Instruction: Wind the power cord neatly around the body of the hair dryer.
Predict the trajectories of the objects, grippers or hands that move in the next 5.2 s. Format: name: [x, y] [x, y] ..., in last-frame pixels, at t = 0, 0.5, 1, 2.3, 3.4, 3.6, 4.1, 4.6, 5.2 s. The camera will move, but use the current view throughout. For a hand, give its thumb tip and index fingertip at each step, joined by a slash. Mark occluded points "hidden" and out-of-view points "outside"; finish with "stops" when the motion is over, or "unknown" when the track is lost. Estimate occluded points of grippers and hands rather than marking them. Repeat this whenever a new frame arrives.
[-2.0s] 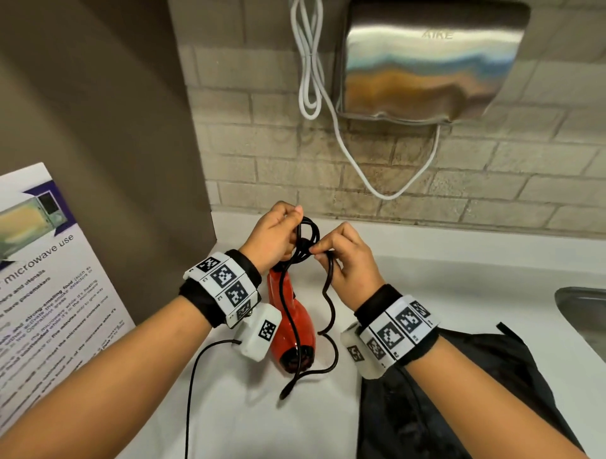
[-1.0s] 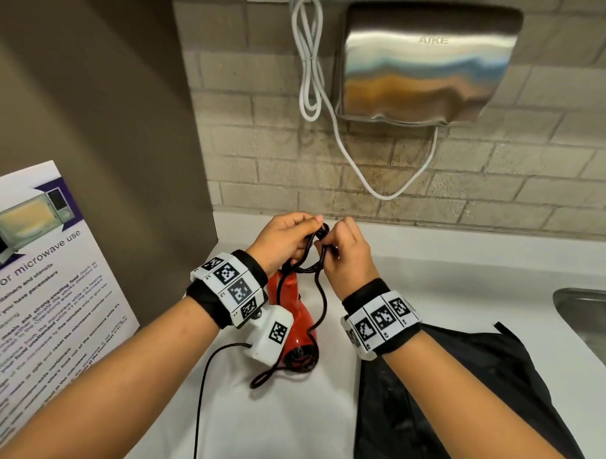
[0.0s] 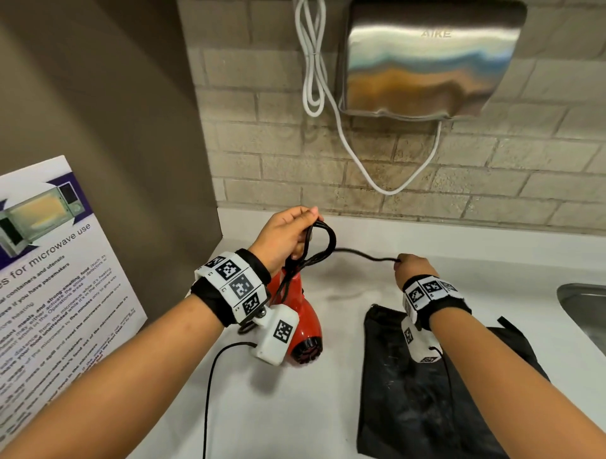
left hand: [313, 208]/[320, 223] [307, 203]/[315, 219] [307, 206]/[314, 222] [300, 200]/[312, 215] [303, 211]/[303, 221] [310, 213]/[310, 219] [308, 213]/[312, 223] [302, 217]/[294, 224] [315, 214]/[326, 211]
right hand: [403, 266]/[398, 269] [314, 266]/[296, 248] [367, 219]/[351, 219] [308, 267]/[296, 255] [362, 268]/[356, 237] [314, 265]/[315, 230] [306, 260]/[298, 257] [318, 229]/[310, 231] [323, 191]/[324, 190]

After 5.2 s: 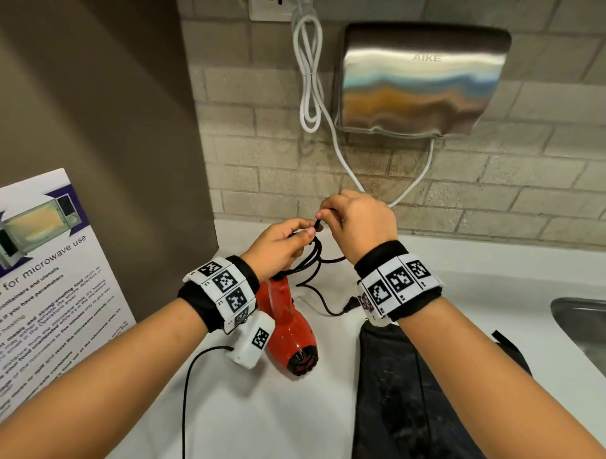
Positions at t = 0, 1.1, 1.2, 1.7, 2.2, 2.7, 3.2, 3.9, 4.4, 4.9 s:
left hand: [311, 227]/[322, 225] [298, 218]/[304, 211] [297, 217]/[302, 208] [303, 221]/[311, 213] [307, 219]/[319, 211] [296, 214]/[309, 215] [305, 220]/[316, 219] [305, 220]/[317, 204] [291, 211]/[305, 201] [302, 213]/[318, 209]
right hand: [319, 206]/[320, 205] [348, 235]/[341, 228] [345, 233]/[341, 222] [349, 303]/[341, 296] [354, 304]/[351, 303] [356, 256]/[353, 256] [311, 250]/[308, 246] [309, 248]/[305, 243] [368, 315]/[367, 320] [298, 284]/[292, 269]

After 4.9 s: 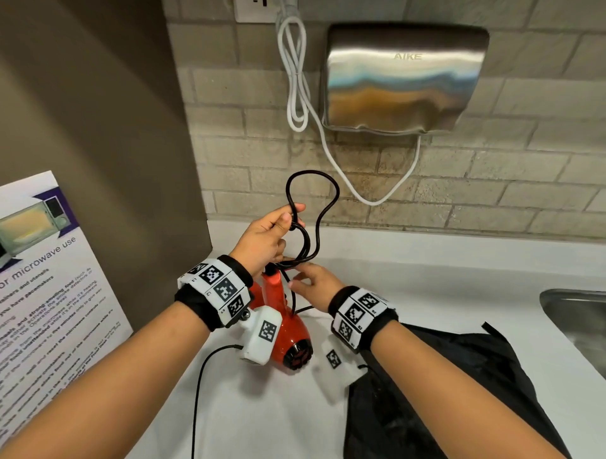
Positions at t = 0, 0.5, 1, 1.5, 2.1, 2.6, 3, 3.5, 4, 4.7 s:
left hand: [289, 210]/[304, 205] [281, 213]/[295, 203] [280, 221]/[294, 218] [287, 221]/[299, 218] [292, 223]/[307, 223] [295, 226]/[306, 228] [295, 224]/[306, 231] [294, 223]/[303, 234] [293, 217]/[308, 222] [297, 222]/[308, 230]
right hand: [288, 281]/[283, 266] [306, 269]/[303, 265] [313, 259]/[299, 244] [287, 252]/[307, 245] [308, 253]/[301, 237] [318, 264]/[303, 255] [307, 260]/[294, 257] [314, 235]/[313, 237] [318, 200]/[320, 202] [309, 217]/[317, 214]

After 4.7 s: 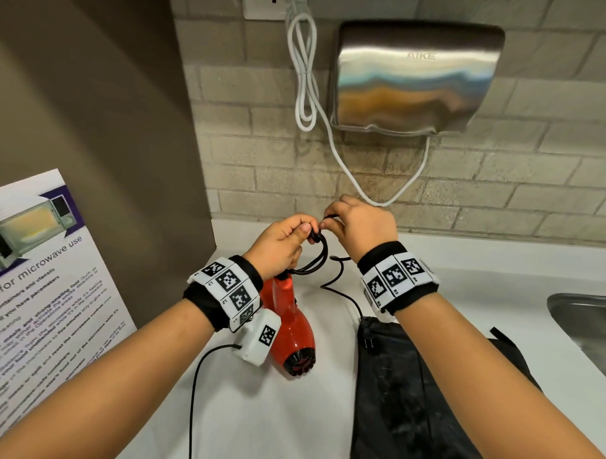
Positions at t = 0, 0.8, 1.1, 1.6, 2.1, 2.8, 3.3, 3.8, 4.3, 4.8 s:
left hand: [306, 223]/[317, 232] [320, 232]/[328, 236] [311, 226]/[321, 224] [311, 227]/[318, 224] [311, 229]/[319, 225] [302, 224]/[312, 223] [293, 215]/[304, 216] [294, 217]/[305, 219] [311, 221]/[322, 223] [319, 235]/[334, 232]
right hand: [318, 218]/[325, 216] [321, 210]/[324, 209] [322, 219]/[321, 215] [360, 291]/[361, 274] [364, 330]/[364, 322] [385, 261]/[376, 253] [348, 256]/[340, 246] [338, 255]/[333, 243] [317, 255]/[313, 247] [316, 242]/[322, 206]

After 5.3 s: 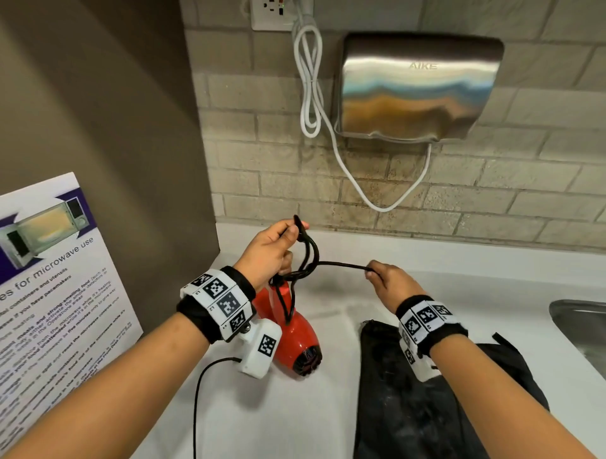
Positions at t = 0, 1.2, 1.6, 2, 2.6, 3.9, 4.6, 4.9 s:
left hand: [294, 224]/[309, 227] [289, 224]/[304, 233] [289, 227]/[303, 236] [299, 226]/[313, 231] [307, 246]/[315, 244] [293, 227]/[300, 222] [285, 229]/[291, 222] [285, 231]/[291, 225]
right hand: [368, 271]/[367, 277] [329, 254]/[316, 254] [361, 265]/[349, 262] [305, 251]/[312, 249] [302, 262]/[298, 255] [340, 240]/[337, 243] [382, 291]/[371, 296] [361, 318]/[357, 323]

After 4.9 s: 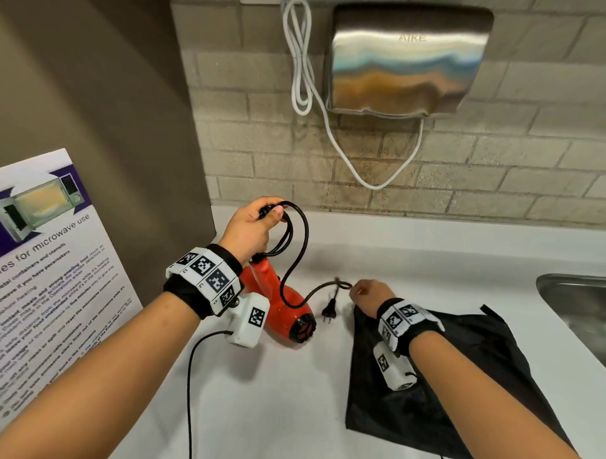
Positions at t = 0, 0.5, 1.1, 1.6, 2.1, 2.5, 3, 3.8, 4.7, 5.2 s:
red hair dryer with black cord: [281, 307] [283, 308] [283, 303] [284, 301] [292, 300] [293, 300] [287, 305] [292, 306] stops
left hand: [278, 207]/[283, 201] [283, 207]/[291, 205] [282, 202]/[290, 201] [283, 200]/[290, 198] [305, 208]/[316, 207] [310, 215]/[321, 207] [282, 204]/[294, 197] [302, 208]/[316, 205] [294, 210]/[307, 209] [302, 211]/[314, 207]
right hand: [353, 292]/[350, 297] [324, 309]/[333, 307] [350, 248]/[347, 244] [301, 236]/[311, 220] [305, 225]/[320, 218] [306, 228]/[304, 188] [381, 268]/[378, 280] [305, 250]/[297, 248] [362, 258]/[356, 224] [293, 269]/[284, 257]

